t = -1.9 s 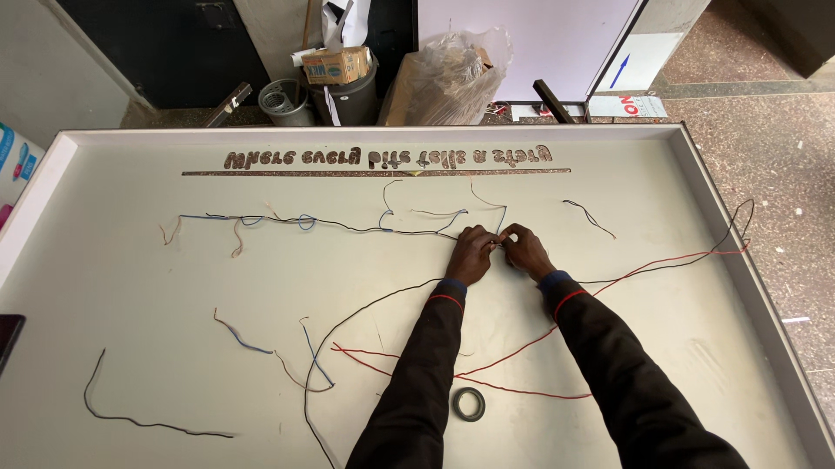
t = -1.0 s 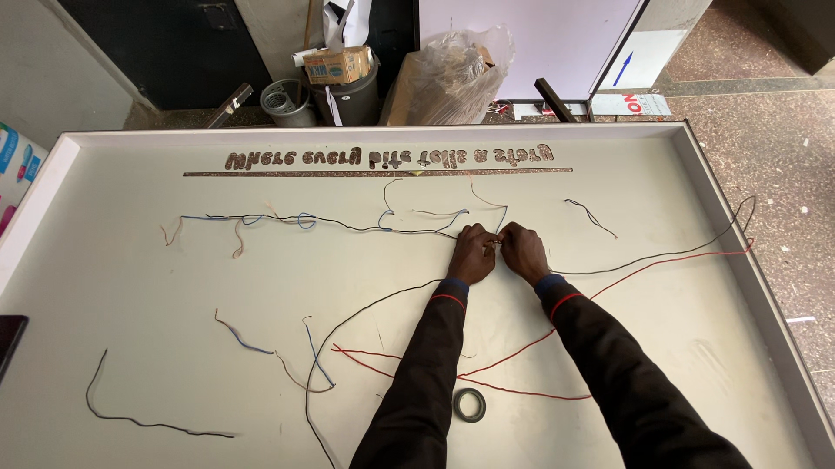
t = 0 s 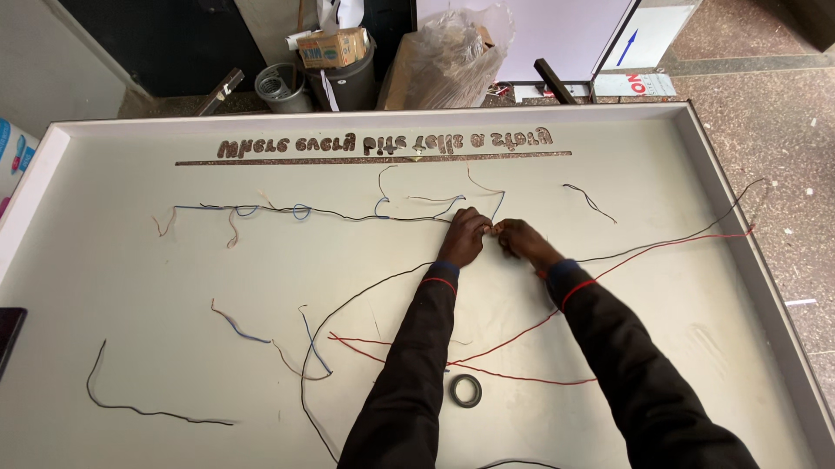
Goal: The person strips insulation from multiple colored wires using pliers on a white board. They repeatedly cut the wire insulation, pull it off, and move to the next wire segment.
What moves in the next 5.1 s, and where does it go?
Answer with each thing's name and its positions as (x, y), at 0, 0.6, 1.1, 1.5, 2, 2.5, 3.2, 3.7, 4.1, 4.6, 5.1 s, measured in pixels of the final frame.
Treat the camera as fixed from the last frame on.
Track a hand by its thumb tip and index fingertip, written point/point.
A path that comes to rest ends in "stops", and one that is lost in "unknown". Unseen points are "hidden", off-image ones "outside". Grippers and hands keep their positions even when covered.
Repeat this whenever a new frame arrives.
right hand: (500, 236)/(491, 236) (495, 216)/(498, 223) (497, 230)/(494, 220) (490, 225)/(484, 236) (497, 211)/(497, 219) (494, 227)/(501, 210) (495, 226)/(488, 229) (496, 226)/(493, 222) (491, 212)/(494, 226) (494, 232)/(501, 228) (496, 229)/(492, 223)

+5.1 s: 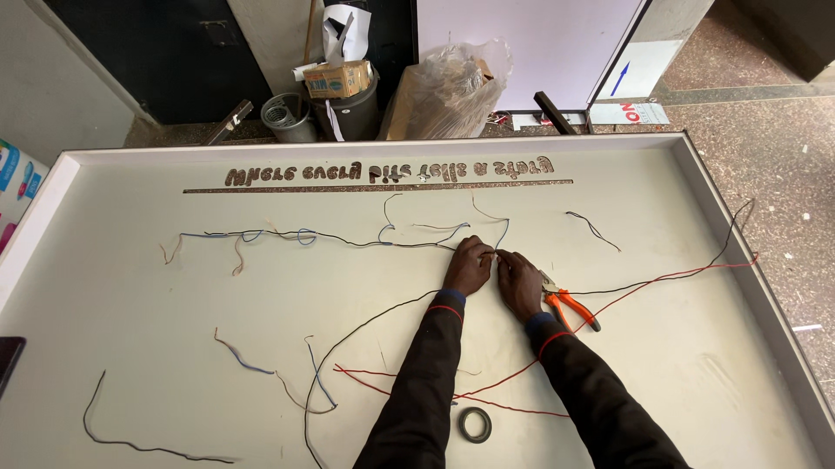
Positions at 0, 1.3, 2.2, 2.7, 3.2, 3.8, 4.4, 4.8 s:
right hand: (500, 257)/(496, 251) (504, 251)/(501, 261) (500, 255)/(501, 265) (504, 260)/(503, 253) (499, 244)/(501, 257) (502, 253)/(500, 251) (503, 255)/(500, 263) (501, 256)/(501, 268)

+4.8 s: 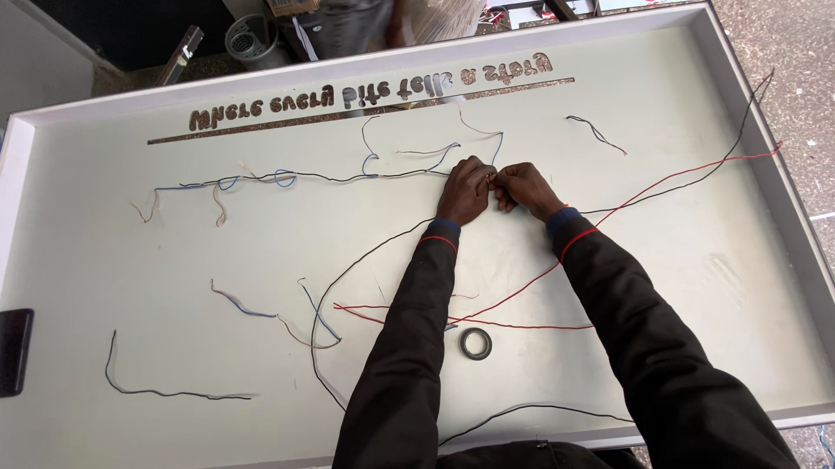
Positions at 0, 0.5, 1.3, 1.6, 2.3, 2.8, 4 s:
long black wire with blue leads: (494, 179) (492, 177) (482, 179) (488, 181) (493, 161) (504, 151) (495, 139)
orange-handled pliers: (563, 219) (563, 219) (559, 224) (606, 231) (627, 196) (616, 172) (607, 156)
left hand: (486, 178)/(494, 176) (487, 175)/(488, 178) (495, 179)/(490, 179) (517, 192)/(511, 187) (571, 152)/(572, 151) (582, 146)/(582, 144) (560, 137)/(569, 125)
right hand: (493, 178)/(494, 192) (524, 185)/(526, 189) (540, 243)/(562, 206) (593, 227)/(588, 212) (608, 204)/(597, 190) (593, 182)/(590, 176) (582, 167)/(580, 162)

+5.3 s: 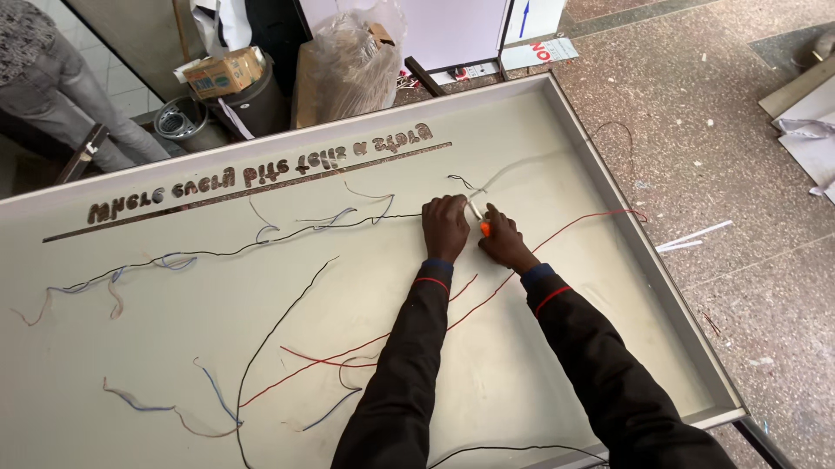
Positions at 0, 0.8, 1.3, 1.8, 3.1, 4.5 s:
orange-handled pliers: (485, 228) (482, 257) stops
left hand: (462, 203)/(466, 203) (460, 203)/(467, 185) (451, 179)/(453, 181) (455, 191)/(447, 176) (464, 222)/(473, 210) (466, 210)/(467, 212)
right hand: (483, 244)/(488, 206) (459, 189)/(460, 187) (454, 201)/(457, 203) (465, 209)/(467, 205) (475, 211)/(473, 212) (484, 208)/(477, 206)

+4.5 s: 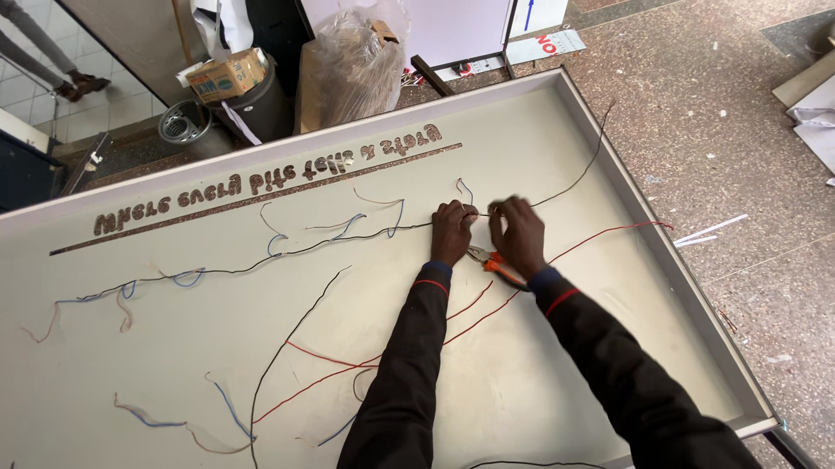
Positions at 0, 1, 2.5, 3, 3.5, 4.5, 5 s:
right hand: (497, 211)/(489, 209) (491, 206)/(494, 207) (484, 211)/(483, 206) (475, 215)/(474, 227) (480, 209)/(484, 218) (485, 225)/(481, 208) (489, 205)/(497, 206)

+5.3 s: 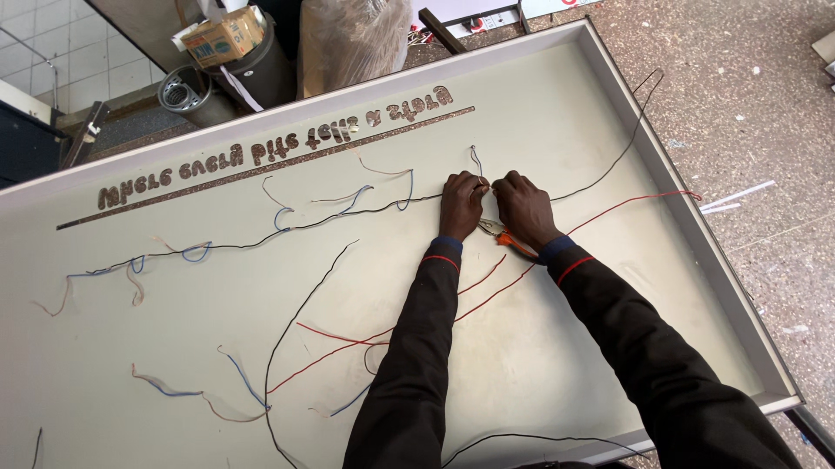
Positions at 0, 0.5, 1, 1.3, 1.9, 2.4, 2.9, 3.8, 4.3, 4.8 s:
right hand: (497, 192)/(497, 190) (497, 194)/(496, 181) (508, 181)/(510, 178) (497, 194)/(495, 187) (491, 196)/(492, 202) (491, 179)/(494, 192) (495, 191)/(494, 187) (494, 186)/(499, 189) (497, 193)/(495, 190) (493, 187)/(492, 198)

